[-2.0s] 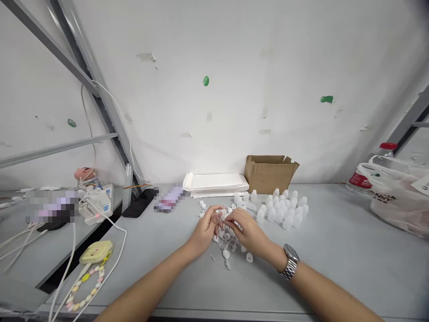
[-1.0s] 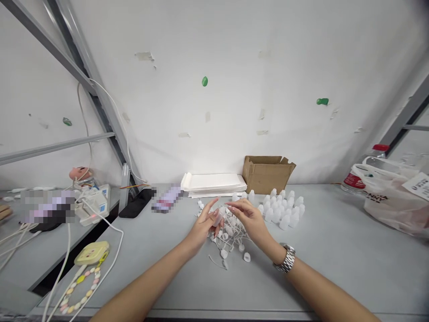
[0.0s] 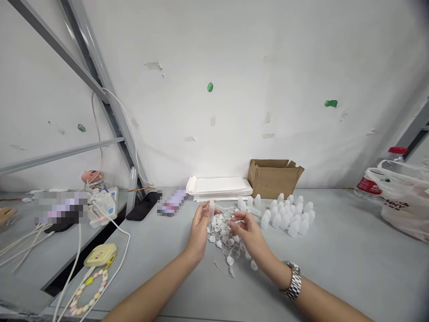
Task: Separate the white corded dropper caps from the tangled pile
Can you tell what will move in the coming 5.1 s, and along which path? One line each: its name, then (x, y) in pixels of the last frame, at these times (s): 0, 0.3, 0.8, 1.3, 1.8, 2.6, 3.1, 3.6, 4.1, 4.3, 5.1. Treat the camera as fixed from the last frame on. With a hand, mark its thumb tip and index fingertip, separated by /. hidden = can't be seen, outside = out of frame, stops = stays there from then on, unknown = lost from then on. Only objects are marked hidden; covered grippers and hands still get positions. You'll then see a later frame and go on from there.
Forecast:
small translucent plastic bottle: (212, 209) (214, 212) (224, 217) (224, 220) (226, 218) (226, 220) (222, 218) (225, 221) (225, 218) (227, 219) (226, 223)
left hand: (209, 206)/(214, 203) (210, 207)/(216, 203) (222, 215)/(223, 204) (220, 211)/(224, 209) (219, 210)/(222, 210) (220, 210)/(226, 210) (218, 209)/(221, 208) (221, 212)/(225, 213) (219, 211)/(223, 209) (220, 213)/(224, 211) (224, 212)/(230, 214)
right hand: (230, 220)/(233, 215) (221, 229)/(221, 224) (222, 227)/(220, 222) (223, 226)/(226, 228) (231, 225)/(228, 222) (231, 228)/(227, 225) (229, 227)/(221, 224) (225, 225)/(230, 233) (230, 224)/(229, 220) (231, 228)/(228, 220) (226, 223)/(228, 232)

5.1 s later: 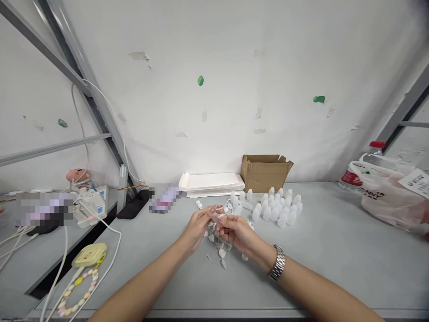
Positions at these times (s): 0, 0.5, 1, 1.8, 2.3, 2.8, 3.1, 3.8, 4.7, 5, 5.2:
left hand: (215, 207)/(222, 208) (213, 205)/(221, 210) (217, 206)/(228, 207) (212, 205)/(219, 204) (213, 207)/(221, 207) (211, 206)/(213, 205) (210, 206)/(217, 208) (214, 207)/(216, 203) (213, 206)/(221, 206) stops
right hand: (218, 218)/(220, 226) (217, 221)/(218, 224) (221, 208)/(224, 219) (221, 218)/(223, 219) (218, 218)/(223, 223) (215, 223)/(217, 221) (215, 224)/(218, 226) (213, 221)/(215, 221) stops

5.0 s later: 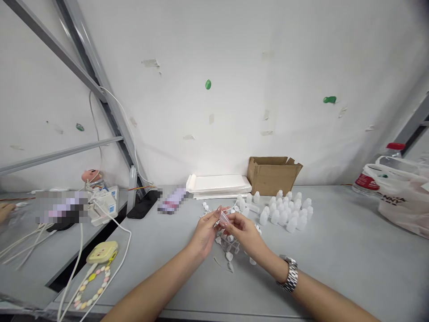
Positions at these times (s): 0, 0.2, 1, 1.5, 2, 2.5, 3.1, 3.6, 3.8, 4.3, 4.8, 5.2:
small translucent plastic bottle: (224, 218) (224, 217) (229, 218) (227, 216) (226, 220) (226, 215) (228, 212) (215, 210) (213, 211) (214, 210) (227, 222) (227, 221)
left hand: (220, 207)/(228, 209) (220, 207)/(228, 207) (224, 211)/(233, 216) (220, 207)/(227, 206) (222, 210)/(230, 214) (221, 206)/(229, 208) (224, 211)/(227, 205) (215, 205)/(216, 200) (213, 205)/(215, 202) (219, 208)/(220, 205) (239, 230)/(239, 225) (236, 224)/(239, 226)
right hand: (222, 222)/(222, 221) (223, 222)/(223, 223) (229, 218)/(234, 228) (228, 222)/(227, 219) (226, 224)/(227, 228) (227, 217)/(226, 222) (231, 219)/(228, 214) (247, 212)/(245, 209) (249, 219)/(245, 217) (243, 214)/(243, 221) (238, 207)/(240, 214) (235, 210)/(233, 206)

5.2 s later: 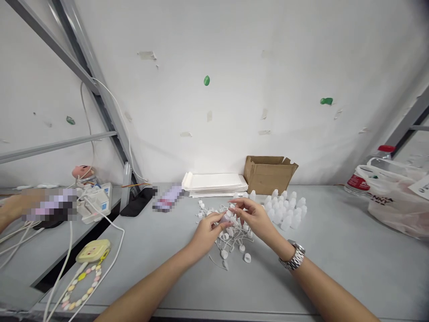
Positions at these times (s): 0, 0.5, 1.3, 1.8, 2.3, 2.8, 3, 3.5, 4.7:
small translucent plastic bottle: (223, 219) (224, 220) (222, 216) (222, 217) (222, 218) (222, 217) (221, 215) (221, 219) (210, 208)
white corded dropper cap: (229, 214) (230, 218) (229, 216) (230, 215) (229, 216) (228, 215) (228, 214) (227, 217) (215, 204)
left hand: (232, 222)/(235, 224) (225, 226)/(226, 203) (222, 222)/(223, 200) (223, 222)/(224, 200) (224, 222)/(224, 200) (223, 221)/(226, 203) (223, 220)/(225, 206) (222, 222)/(227, 215) (218, 209)/(216, 201)
right hand: (231, 208)/(229, 205) (234, 217)/(229, 218) (232, 215)/(230, 218) (231, 217)/(229, 213) (232, 218)/(229, 217) (228, 212)/(234, 226) (230, 217)/(230, 217) (227, 212)/(233, 227) (234, 206)/(234, 213)

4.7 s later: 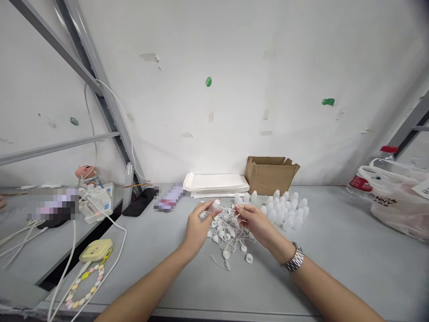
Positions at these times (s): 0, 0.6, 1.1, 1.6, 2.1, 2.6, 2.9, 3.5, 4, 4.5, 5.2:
small translucent plastic bottle: (212, 208) (213, 209) (216, 210) (217, 212) (224, 220) (223, 219) (223, 220) (223, 220) (225, 223) (226, 221) (207, 205)
white corded dropper cap: (217, 204) (219, 205) (220, 207) (222, 208) (230, 215) (230, 215) (229, 216) (230, 217) (230, 220) (231, 217) (211, 200)
left hand: (220, 209)/(218, 201) (220, 211)/(220, 202) (221, 213)/(222, 203) (222, 215)/(223, 205) (225, 222)/(228, 213) (225, 221)/(228, 213) (225, 221)/(228, 213) (225, 222)/(229, 214) (228, 226)/(231, 217) (231, 227)/(231, 217) (207, 205)/(209, 198)

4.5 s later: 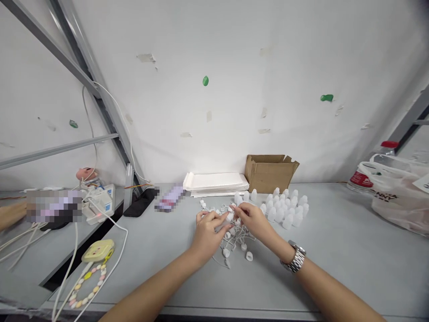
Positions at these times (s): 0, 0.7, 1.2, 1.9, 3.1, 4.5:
small translucent plastic bottle: (226, 220) (206, 204) (187, 198) hidden (190, 199) (190, 199)
white corded dropper cap: (231, 216) (210, 199) (188, 195) hidden (190, 194) (190, 195)
left hand: (230, 225)/(230, 215) (206, 204)/(208, 197) (194, 198)/(189, 194) (195, 206)/(200, 201) (195, 200)/(190, 192) (212, 210)/(211, 211)
right hand: (231, 206)/(237, 220) (233, 206)/(236, 219) (235, 205)/(238, 217) (246, 194)/(247, 204) (242, 199)/(242, 208) (249, 211)/(239, 211)

